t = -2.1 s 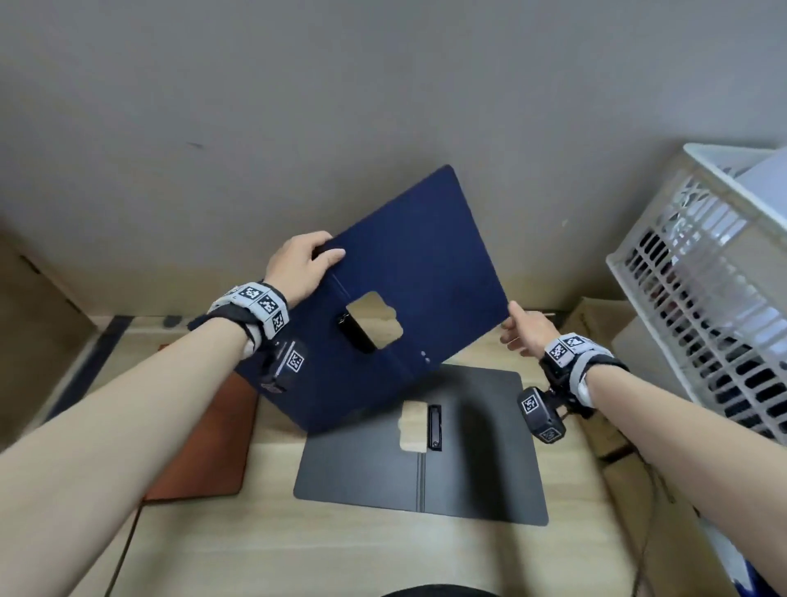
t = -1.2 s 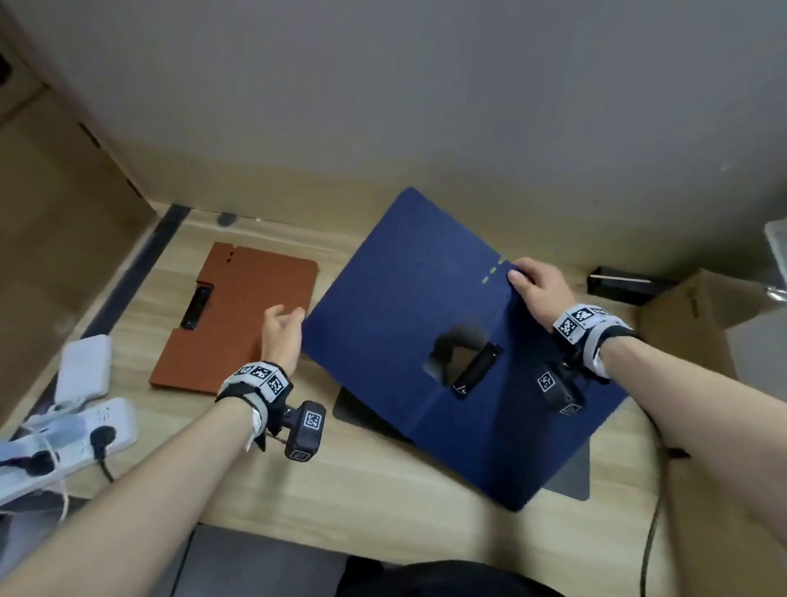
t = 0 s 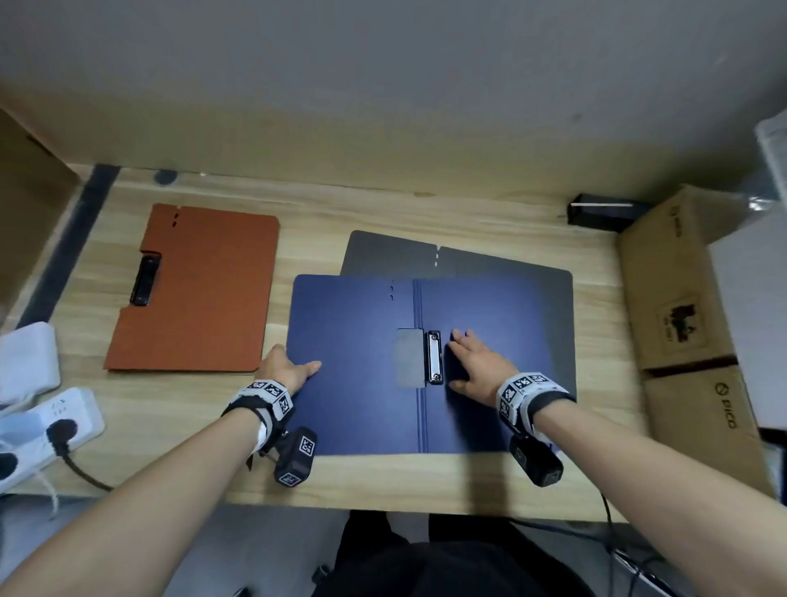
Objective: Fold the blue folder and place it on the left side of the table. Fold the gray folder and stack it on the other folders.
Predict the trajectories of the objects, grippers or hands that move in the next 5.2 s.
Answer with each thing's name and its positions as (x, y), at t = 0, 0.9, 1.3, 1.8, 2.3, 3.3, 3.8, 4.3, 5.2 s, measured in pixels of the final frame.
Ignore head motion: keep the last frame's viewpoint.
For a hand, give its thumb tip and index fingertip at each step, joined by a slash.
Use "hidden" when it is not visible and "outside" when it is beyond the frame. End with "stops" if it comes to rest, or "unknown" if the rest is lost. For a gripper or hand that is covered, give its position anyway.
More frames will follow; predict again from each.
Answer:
blue clipboard folder: (418, 364) (484, 393) (492, 366) (472, 364) (391, 316) (193, 285) stops
gray clipboard folder: (467, 268) (467, 268) (467, 268) (467, 268) (467, 268) (467, 268) (467, 268) (467, 268) (418, 319)
left hand: (319, 362)/(292, 360) (419, 302)/(430, 315) (441, 341)/(434, 364) (420, 410)/(404, 418) (334, 355)/(311, 360) (127, 331)/(126, 322) (127, 332)/(127, 320) (226, 315)/(228, 286) (298, 332)/(290, 332)
right hand: (454, 383)/(451, 341) (488, 323)/(475, 322) (542, 327)/(534, 321) (515, 376)/(514, 361) (433, 334)/(450, 319) (237, 306)/(264, 300) (243, 307)/(269, 287) (363, 323)/(372, 308) (436, 363)/(443, 334)

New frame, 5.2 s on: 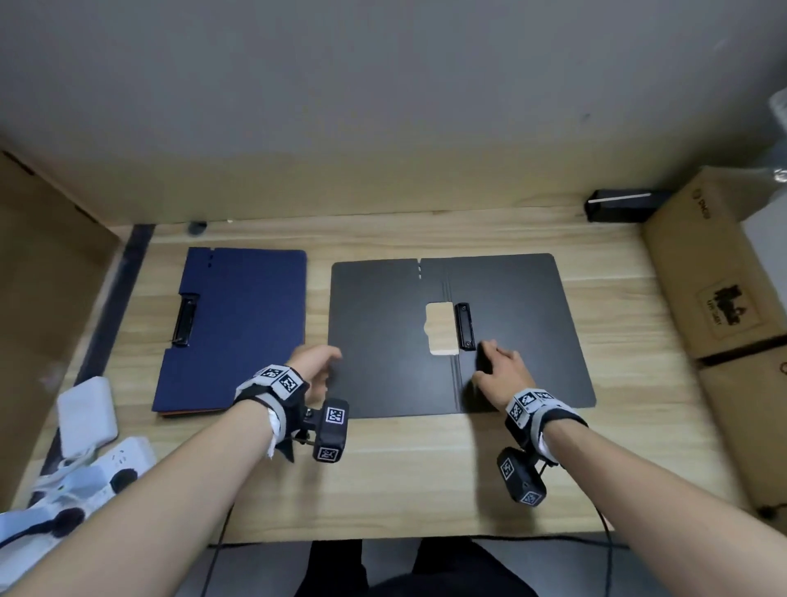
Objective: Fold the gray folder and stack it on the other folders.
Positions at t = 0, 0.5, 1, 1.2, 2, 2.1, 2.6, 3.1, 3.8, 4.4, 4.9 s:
gray clipboard folder: (453, 335) (412, 333) (424, 333) (430, 334) (436, 334) (437, 335) (530, 404) (537, 358) (333, 325) (80, 312) (109, 308)
left hand: (339, 359)/(332, 360) (331, 370)/(304, 357) (355, 370)/(328, 364) (350, 376)/(325, 365) (331, 367)/(323, 372) (332, 364)/(321, 363) (393, 302)/(388, 305) (434, 372)/(432, 367) (324, 353)/(312, 351) (183, 360)/(173, 356) (206, 366)/(191, 354)
right hand: (479, 376)/(481, 346) (454, 382)/(457, 353) (457, 382)/(460, 356) (467, 383)/(469, 354) (465, 382)/(470, 352) (464, 379)/(469, 351) (468, 348)/(468, 350) (534, 349)/(536, 342) (420, 350)/(434, 337) (283, 351)/(308, 347) (292, 353)/(316, 331)

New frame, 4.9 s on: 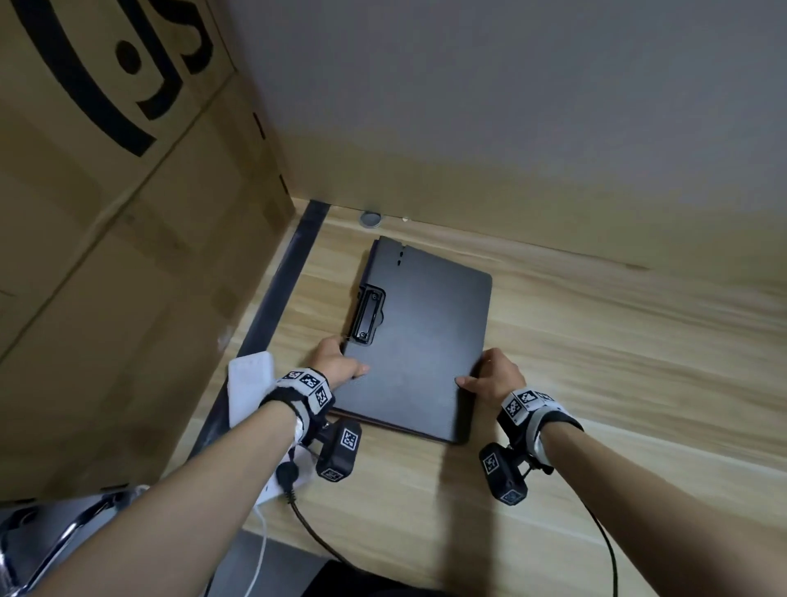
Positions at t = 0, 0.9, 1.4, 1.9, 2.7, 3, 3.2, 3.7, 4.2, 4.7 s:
blue clipboard folder: hidden (518, 324) (514, 324) (512, 319) (564, 231) (677, 286) (704, 287) (726, 310) (719, 306) (755, 309)
gray clipboard folder: (418, 338) (560, 413) (556, 412) (558, 412) (639, 326) (647, 347) (672, 351) (693, 368) (689, 369) (708, 372)
orange-brown clipboard folder: hidden hidden hidden hidden hidden (655, 273) (678, 267) (696, 289) (687, 285) (717, 290)
left hand: (373, 371)/(346, 348) (515, 447)/(477, 415) (523, 411)/(471, 390) (511, 411)/(487, 396) (603, 320)/(573, 289) (604, 348)/(586, 311) (617, 337)/(592, 294) (666, 230)/(642, 246) (614, 247)/(650, 248) (622, 241)/(644, 263)
right hand: (459, 382)/(482, 364) (613, 461)/(626, 454) (609, 428)/(611, 436) (613, 422)/(612, 413) (698, 350)/(707, 325) (711, 354)/(712, 334) outside outside outside outside

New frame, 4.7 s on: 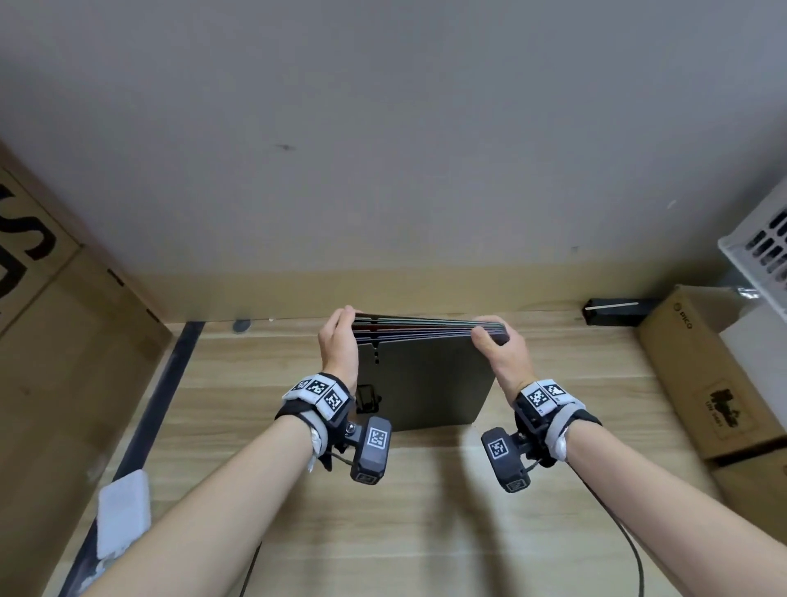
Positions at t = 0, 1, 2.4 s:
gray clipboard folder: (424, 382) (422, 380) (231, 378)
left hand: (350, 311)/(364, 321) (373, 399)/(360, 371) (189, 369)/(169, 370)
right hand: (471, 329)/(472, 330) (452, 386)/(459, 365) (246, 369)/(280, 364)

